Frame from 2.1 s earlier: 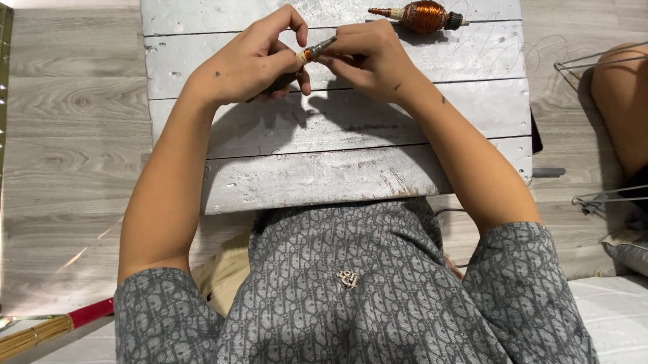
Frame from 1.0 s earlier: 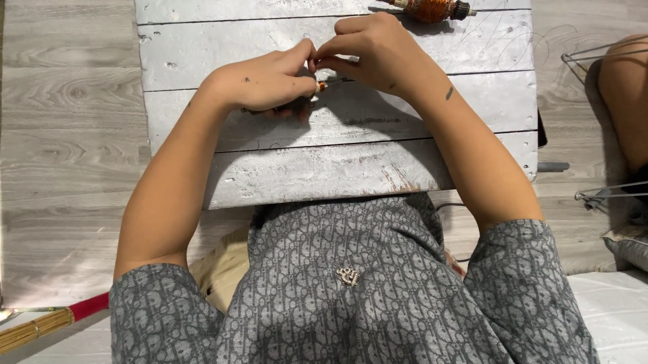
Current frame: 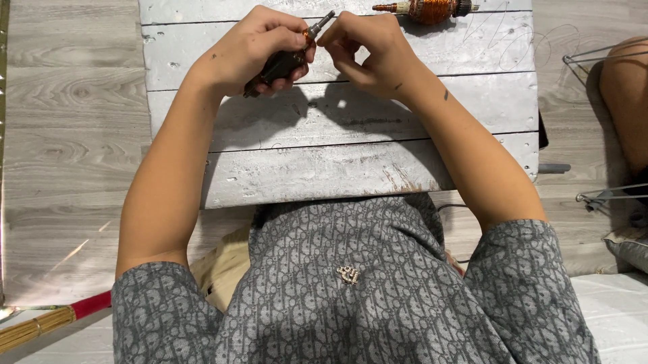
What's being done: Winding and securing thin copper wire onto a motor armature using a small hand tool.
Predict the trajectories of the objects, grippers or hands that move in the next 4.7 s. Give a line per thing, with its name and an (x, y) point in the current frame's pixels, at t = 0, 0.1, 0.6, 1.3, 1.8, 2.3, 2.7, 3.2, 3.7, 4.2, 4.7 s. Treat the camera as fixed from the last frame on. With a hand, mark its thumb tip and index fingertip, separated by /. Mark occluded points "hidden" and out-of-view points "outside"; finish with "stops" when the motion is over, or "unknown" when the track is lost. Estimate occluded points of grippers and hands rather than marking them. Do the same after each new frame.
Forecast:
dark motor armature with steel shaft: (285, 61) (285, 63) (288, 81) (283, 48) (298, 67) (315, 56) (323, 46) (318, 51) (323, 46) (336, 50) (326, 57)
left hand: (305, 43)/(305, 64) (303, 51)/(305, 72) (308, 75)/(307, 95) (303, 16)/(301, 45) (315, 39)/(338, 50) (342, 71)/(348, 33) (340, 41)/(323, 30) (323, 23)/(335, 43) (340, 36)/(339, 39) (349, 54)/(357, 45) (337, 42)/(342, 28)
right hand: (333, 45)/(327, 49) (328, 42)/(331, 47) (313, 40)/(316, 46) (323, 38)/(322, 34) (320, 40)/(308, 35) (334, 19)/(319, 21) (351, 4)/(373, 30) (344, 15)/(339, 21) (350, 4)/(360, 29) (343, 9)/(348, 25) (340, 21)/(333, 19)

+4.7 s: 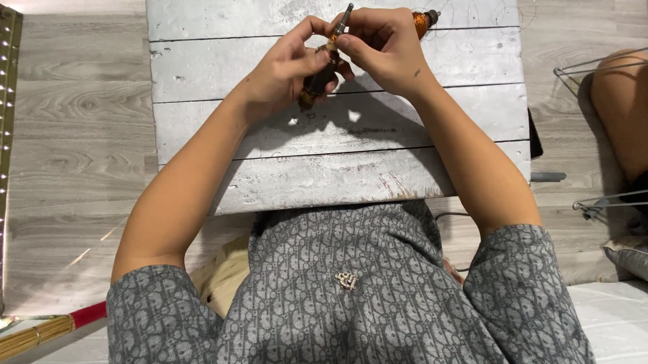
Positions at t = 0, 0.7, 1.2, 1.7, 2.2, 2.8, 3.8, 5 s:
dark motor armature with steel shaft: (321, 70) (306, 57) (289, 48) (285, 47) (247, 24) (227, 16) outside outside
armature wound with shiny copper wire: (419, 24) (407, 33) (410, 27) (410, 29) (412, 26) (415, 10) (447, 8) (447, 8)
left hand: (331, 56)/(336, 43) (317, 14)/(324, 47) (291, 1)/(299, 29) (284, 0)/(293, 23) (235, 2)/(239, 5) outside outside outside
right hand: (333, 37)/(327, 34) (388, 56)/(387, 30) (395, 41)/(405, 38) (395, 38)/(389, 38) (396, 38)/(401, 34) (403, 19)/(410, 27) (321, 37)/outside (308, 7)/(305, 1)

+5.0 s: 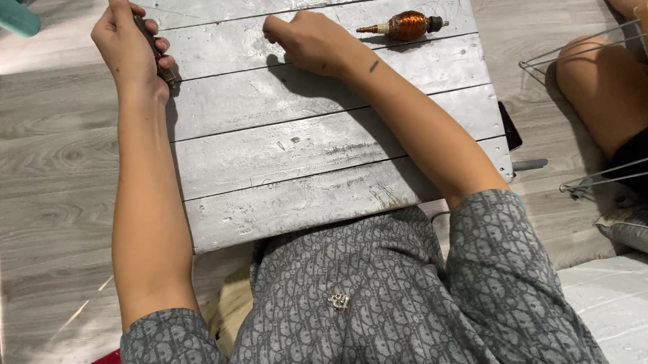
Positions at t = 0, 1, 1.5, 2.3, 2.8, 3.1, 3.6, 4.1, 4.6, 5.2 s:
dark motor armature with steel shaft: (149, 42) (292, 92) (283, 88) (289, 113) (268, 79) (272, 100) (293, 115) (264, 86) (292, 111) (281, 91)
left hand: (125, 4)/(141, 20) (321, 89)/(297, 80) (312, 97)/(279, 75) (295, 124)/(286, 100) (294, 84)/(268, 66) (276, 85)/(277, 69) (304, 108)/(299, 99) (269, 66)/(278, 66) (304, 109)/(309, 104) (289, 68)/(297, 75)
right hand: (280, 41)/(277, 36) (303, 69)/(304, 79) (306, 86)/(306, 91) (304, 77)/(299, 80) (307, 73)/(293, 70) (319, 70)/(307, 68) (307, 75)/(311, 85) (311, 66)/(303, 71) (312, 72)/(312, 79) (316, 71)/(308, 76)

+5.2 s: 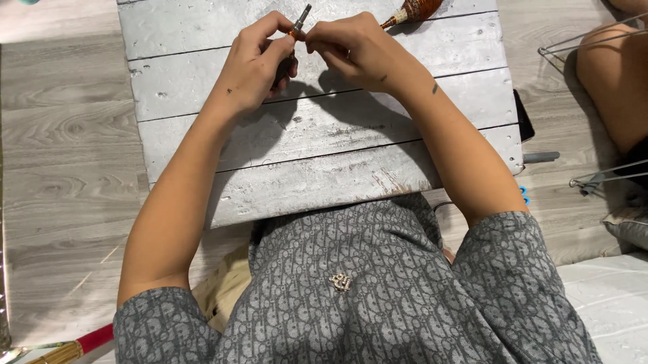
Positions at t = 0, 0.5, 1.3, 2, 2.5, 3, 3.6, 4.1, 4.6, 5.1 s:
dark motor armature with steel shaft: (281, 64) (285, 72) (291, 75) (277, 65) (277, 62) (268, 48) (189, 23) (113, 18) (111, 17) (113, 11)
left hand: (291, 38)/(298, 47) (300, 47)/(301, 65) (305, 67)/(312, 74) (296, 47)/(304, 48) (295, 32)/(295, 46) (275, 11)/(278, 26) outside outside outside outside
right hand: (320, 44)/(311, 49) (320, 42)/(319, 47) (314, 51)/(311, 54) (315, 48)/(306, 46) (351, 31)/(354, 10) (417, 31)/(413, 11) (415, 26)/(421, 9) (411, 29)/(430, 11) (305, 36)/outside (164, 3)/(155, 6)

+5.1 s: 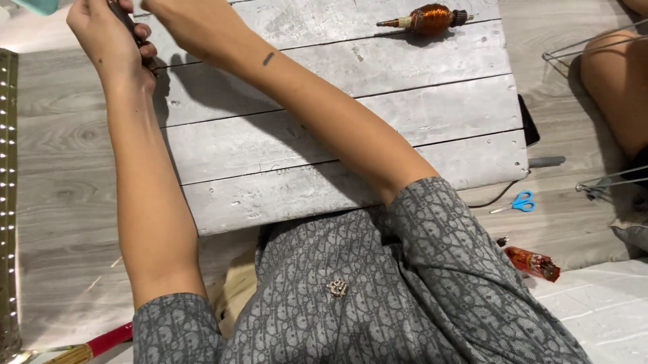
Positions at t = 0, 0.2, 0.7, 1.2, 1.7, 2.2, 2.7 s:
dark motor armature with steel shaft: (127, 24) (141, 29) (126, 31) (102, 33) (130, 24) (272, 61) (300, 86)
left hand: outside/(113, 7) outside/(126, 7) outside/(106, 7) (67, 2)/(81, 14) outside (306, 63)/(287, 54) (324, 84)/(305, 74)
right hand: (175, 16)/(166, 19) (212, 26)/(206, 16) (277, 28)/(278, 24) (322, 25)/(315, 22) (284, 47)/outside (303, 59)/(302, 72) (324, 73)/(324, 80)

